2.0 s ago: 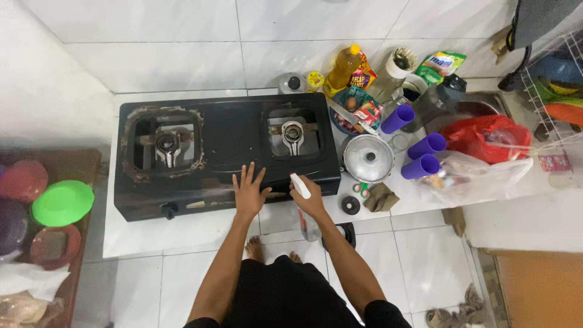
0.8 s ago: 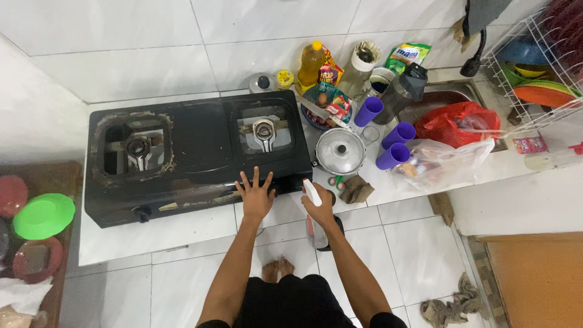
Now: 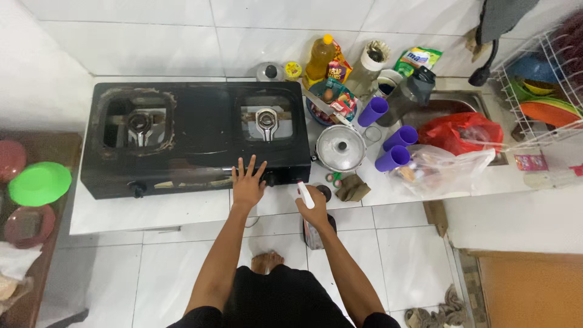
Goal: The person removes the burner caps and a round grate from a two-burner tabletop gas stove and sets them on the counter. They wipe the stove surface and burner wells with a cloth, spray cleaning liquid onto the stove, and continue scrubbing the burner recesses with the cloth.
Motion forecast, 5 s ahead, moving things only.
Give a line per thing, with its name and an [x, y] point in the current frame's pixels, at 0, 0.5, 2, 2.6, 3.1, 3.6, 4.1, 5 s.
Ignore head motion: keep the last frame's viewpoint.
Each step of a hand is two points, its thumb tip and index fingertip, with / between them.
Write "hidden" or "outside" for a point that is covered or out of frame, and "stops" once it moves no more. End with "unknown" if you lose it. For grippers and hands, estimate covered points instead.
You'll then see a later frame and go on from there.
clear spray bottle with white trigger: [311, 217] [291, 205] [249, 219] [214, 212] [205, 224] [188, 216] [178, 215] [148, 233]
left hand: [264, 182]/[266, 162] [257, 159]/[241, 141] [210, 176]/[206, 157] [167, 185]/[167, 165] [163, 184]/[167, 165] [160, 195]/[158, 172] [146, 192]/[140, 173] [110, 185]/[109, 171]
right hand: [300, 199]/[300, 192] [280, 189]/[280, 178] [235, 199]/[237, 194] [202, 195]/[204, 187] [190, 205]/[192, 196] [172, 201]/[174, 194] [162, 200]/[161, 191] [140, 210]/[145, 203]

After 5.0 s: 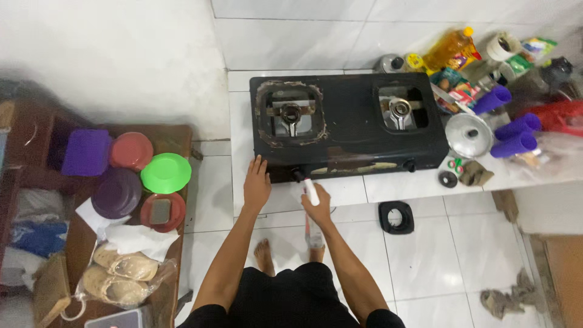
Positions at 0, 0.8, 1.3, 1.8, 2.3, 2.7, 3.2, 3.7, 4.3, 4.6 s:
clear spray bottle with white trigger: [312, 217] [365, 175] [386, 154] [372, 139] [328, 131] [307, 137] [301, 154] [312, 163] [388, 160] [418, 163]
left hand: [266, 174]/[264, 161] [318, 144]/[315, 133] [324, 131]/[318, 119] [311, 122]/[306, 112] [271, 119]/[266, 106] [268, 124]/[256, 108] [256, 133]/[254, 118] [261, 129]/[257, 124] [338, 126]/[333, 117] [361, 128]/[356, 119]
right hand: [303, 195]/[305, 189] [361, 153]/[362, 147] [375, 135]/[375, 130] [361, 119]/[360, 116] [317, 111]/[317, 107] [292, 119]/[292, 115] [282, 138]/[282, 133] [294, 147]/[294, 137] [375, 142]/[374, 133] [402, 145]/[399, 139]

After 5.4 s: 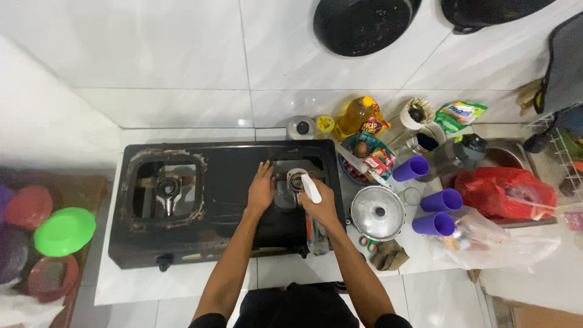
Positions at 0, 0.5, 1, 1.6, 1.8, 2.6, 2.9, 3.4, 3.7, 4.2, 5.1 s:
clear spray bottle with white trigger: [314, 217] [340, 202] [366, 203] [368, 233] [367, 235] [300, 261] [281, 259] [268, 236] [258, 236] [230, 243] [251, 277]
left hand: [272, 179]/[272, 167] [287, 175]/[284, 162] [311, 184]/[305, 170] [315, 200]/[303, 182] [307, 206]/[305, 193] [251, 217]/[242, 202] [251, 218]/[244, 201] [235, 220]/[216, 192] [227, 220]/[203, 191] [212, 220]/[199, 196] [234, 226]/[230, 213]
right hand: [302, 193]/[304, 187] [328, 180]/[329, 174] [349, 186]/[350, 179] [347, 214]/[345, 207] [346, 219]/[345, 210] [285, 236]/[286, 225] [271, 231]/[273, 223] [257, 214]/[258, 204] [242, 215]/[243, 209] [220, 219]/[221, 210] [250, 246]/[258, 234]

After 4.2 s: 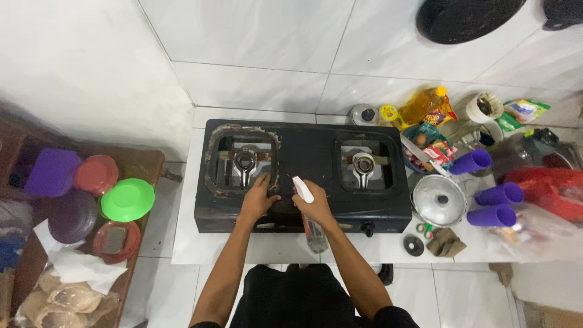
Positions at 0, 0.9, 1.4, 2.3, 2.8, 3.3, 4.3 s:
clear spray bottle with white trigger: [311, 217] [338, 234] [417, 247] [477, 237] [467, 232] [491, 235] [492, 241]
olive-brown cloth: [446, 243] [446, 243] [446, 243] [434, 236] [439, 239] [482, 231] [369, 233]
left hand: [280, 198]/[267, 174] [301, 205]/[297, 192] [388, 235]/[385, 225] [430, 247]/[430, 235] [437, 246]/[434, 235] [469, 234]/[465, 226] [354, 222]/[349, 213]
right hand: [296, 195]/[295, 187] [334, 220]/[339, 210] [427, 247]/[441, 236] [509, 241]/[517, 232] [502, 238]/[505, 227] [534, 247]/[547, 237] [386, 238]/[371, 213]

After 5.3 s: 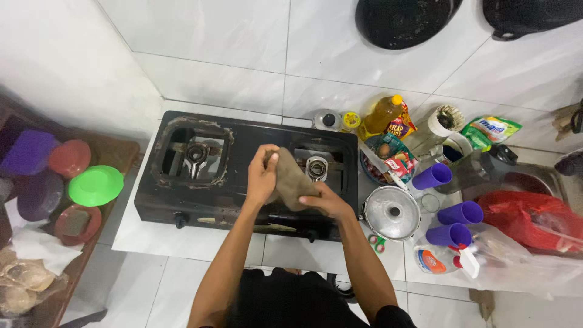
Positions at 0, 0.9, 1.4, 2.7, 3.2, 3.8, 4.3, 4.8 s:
olive-brown cloth: [291, 179] [132, 128] [131, 114] [179, 128] [165, 113] [156, 121] [161, 127] [159, 122]
left hand: [275, 155]/[277, 150] [177, 137]/[185, 129] [185, 145]/[191, 136] [185, 150]/[182, 133] [182, 156]/[179, 137] [182, 156]/[181, 137] stops
right hand: [301, 198]/[301, 198] [196, 163]/[194, 153] [170, 157]/[171, 137] [211, 143]/[209, 135] [196, 127]/[202, 121] [186, 136]/[188, 132] [191, 139]/[193, 136] [189, 136]/[193, 131]

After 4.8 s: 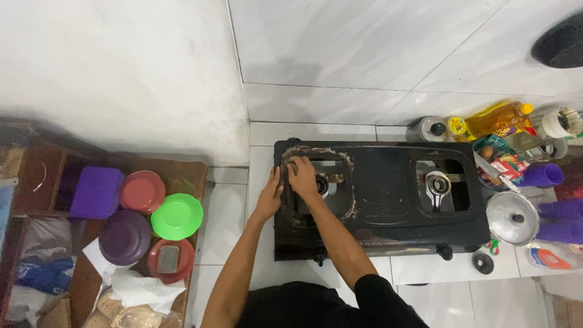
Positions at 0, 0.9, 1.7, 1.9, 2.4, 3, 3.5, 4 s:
olive-brown cloth: [291, 167] [293, 172] [295, 185] [293, 168] [292, 171] [294, 175] [295, 185] [295, 185]
right hand: [289, 165]/[292, 159] [289, 170]/[290, 165] [291, 183]/[291, 179] [290, 166]/[291, 161] [289, 170]/[290, 167] [290, 175]/[291, 171] [291, 180]/[293, 176] [291, 182]/[292, 178]

